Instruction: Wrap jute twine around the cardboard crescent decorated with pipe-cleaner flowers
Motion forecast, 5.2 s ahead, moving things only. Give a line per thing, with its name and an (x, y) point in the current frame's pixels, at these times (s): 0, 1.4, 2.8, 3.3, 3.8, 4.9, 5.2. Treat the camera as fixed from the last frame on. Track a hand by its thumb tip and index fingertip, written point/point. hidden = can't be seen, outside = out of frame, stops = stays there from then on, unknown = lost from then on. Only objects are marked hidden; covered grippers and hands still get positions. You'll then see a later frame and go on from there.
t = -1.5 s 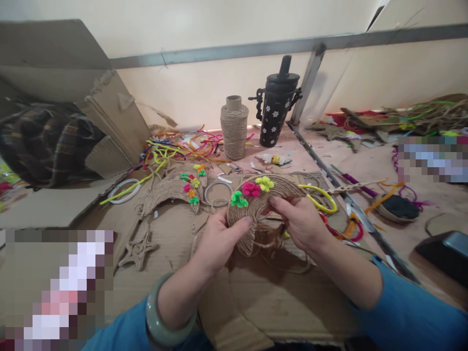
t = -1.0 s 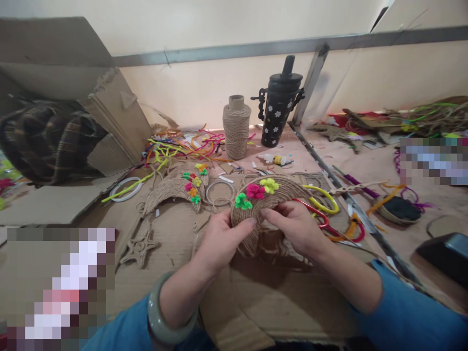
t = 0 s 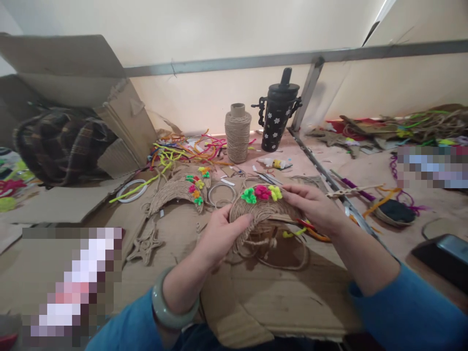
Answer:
twine-wrapped crescent with three flowers: (265, 205) (241, 215) (193, 199) (195, 194) (190, 195) (203, 238) (205, 242)
left hand: (255, 214)/(252, 215) (212, 233)/(215, 225) (167, 322)/(174, 333) unknown
right hand: (280, 191)/(274, 190) (264, 223)/(271, 227) (203, 216)/(213, 211) (213, 207)/(218, 212) (211, 210)/(214, 208) (233, 255)/(239, 252) (234, 257)/(233, 250)

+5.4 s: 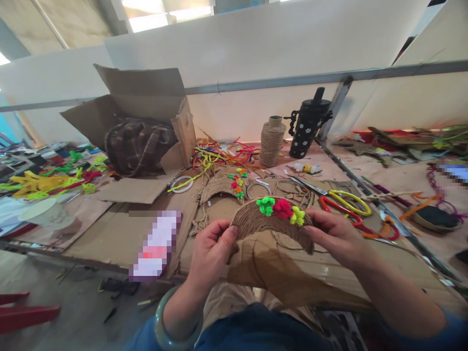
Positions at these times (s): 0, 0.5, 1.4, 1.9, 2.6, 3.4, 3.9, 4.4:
twine-wrapped crescent with three flowers: (271, 218) (287, 195) (251, 189) (248, 194) (246, 193) (251, 197) (250, 197) (250, 202)
left hand: (236, 226)/(238, 229) (223, 228)/(224, 218) (260, 192)/(259, 194) (268, 202)/(263, 207) (268, 205)/(266, 207) (274, 214)/(270, 219) (274, 211)/(270, 212) (277, 211)/(274, 210)
right hand: (299, 227)/(293, 230) (312, 215)/(311, 215) (276, 196)/(278, 201) (273, 209)/(275, 217) (274, 211)/(273, 216) (275, 210)/(274, 210) (274, 210)/(275, 211) (274, 210)/(270, 209)

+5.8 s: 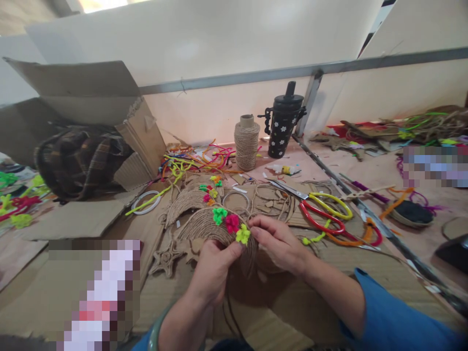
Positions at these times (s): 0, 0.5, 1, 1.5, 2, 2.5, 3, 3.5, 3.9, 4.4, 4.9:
twine-wrapped crescent with three flowers: (218, 227) (216, 227) (214, 226) (213, 222) (222, 206) (231, 196) (230, 196) (217, 212) (216, 216) (213, 219) (215, 215)
left hand: (250, 240)/(249, 229) (252, 242)/(252, 233) (246, 239)/(247, 228) (236, 230)/(239, 230) (228, 226)/(227, 222) (228, 228)/(227, 224) (231, 228)/(229, 225) (225, 224)/(227, 228) (230, 226)/(230, 231) (232, 227)/(232, 225) (240, 233)/(236, 236)
right hand: (250, 231)/(246, 236) (248, 235)/(248, 238) (246, 233)/(244, 235) (245, 236)/(247, 239) (248, 228)/(249, 232) (255, 217)/(259, 222) (255, 218)/(258, 224) (247, 233)/(250, 238) (245, 236)/(249, 240) (241, 241)/(244, 244) (245, 235)/(249, 241)

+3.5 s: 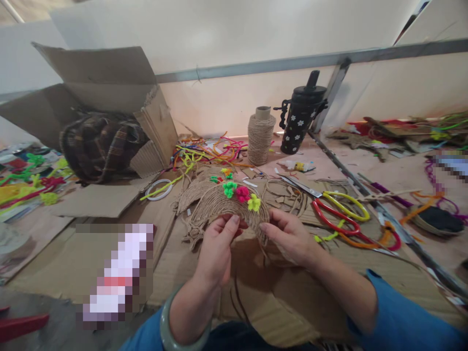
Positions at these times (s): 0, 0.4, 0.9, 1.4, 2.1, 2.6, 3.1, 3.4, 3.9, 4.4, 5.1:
twine-wrapped crescent with three flowers: (230, 203) (229, 207) (225, 209) (228, 205) (228, 204) (227, 205) (226, 204) (230, 202) (236, 199) (239, 198) (231, 208)
left hand: (238, 215)/(239, 219) (243, 217)/(242, 222) (244, 218)/(244, 216) (252, 225)/(247, 227) (252, 224)/(249, 227) (255, 227)/(251, 230) (256, 229)/(251, 235) (258, 228)/(256, 233) (265, 233)/(260, 237) (264, 232)/(260, 239) (242, 217)/(243, 219)

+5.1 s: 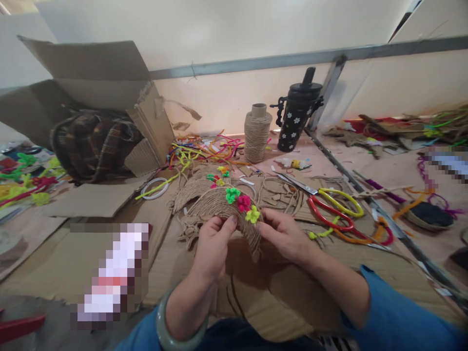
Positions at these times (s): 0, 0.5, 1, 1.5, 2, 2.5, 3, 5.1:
twine-wrapped crescent with three flowers: (227, 206) (229, 206) (227, 208) (227, 208) (246, 198) (266, 201) (255, 206) (266, 183)
left hand: (237, 214)/(238, 217) (226, 208)/(224, 212) (234, 212)/(234, 215) (223, 207)/(224, 210) (219, 209)/(224, 213) (223, 208)/(228, 205) (222, 209)/(224, 209) unknown
right hand: (254, 224)/(258, 231) (255, 223)/(258, 229) (252, 225)/(256, 232) (253, 225)/(258, 232) (270, 203)/(273, 212) (291, 199)/(285, 204) (281, 209)/(279, 214) (289, 194)/(287, 196)

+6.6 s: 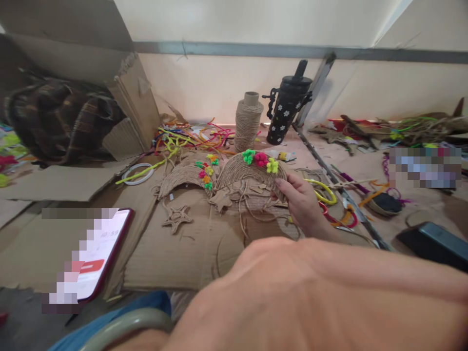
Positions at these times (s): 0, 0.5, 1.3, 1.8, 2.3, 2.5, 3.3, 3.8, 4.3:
twine-wrapped crescent with three flowers: (250, 171) (249, 171) (242, 176) (221, 191) (218, 195) (223, 192) (250, 199) (245, 193) (249, 188)
right hand: (275, 181)/(273, 184) (274, 181)/(272, 186) (267, 184)/(266, 188) (247, 210)/(247, 211) (247, 210)/(248, 217) (250, 206)/(253, 215) (275, 196)/(274, 204) (267, 199)/(269, 208) (271, 199)/(271, 208)

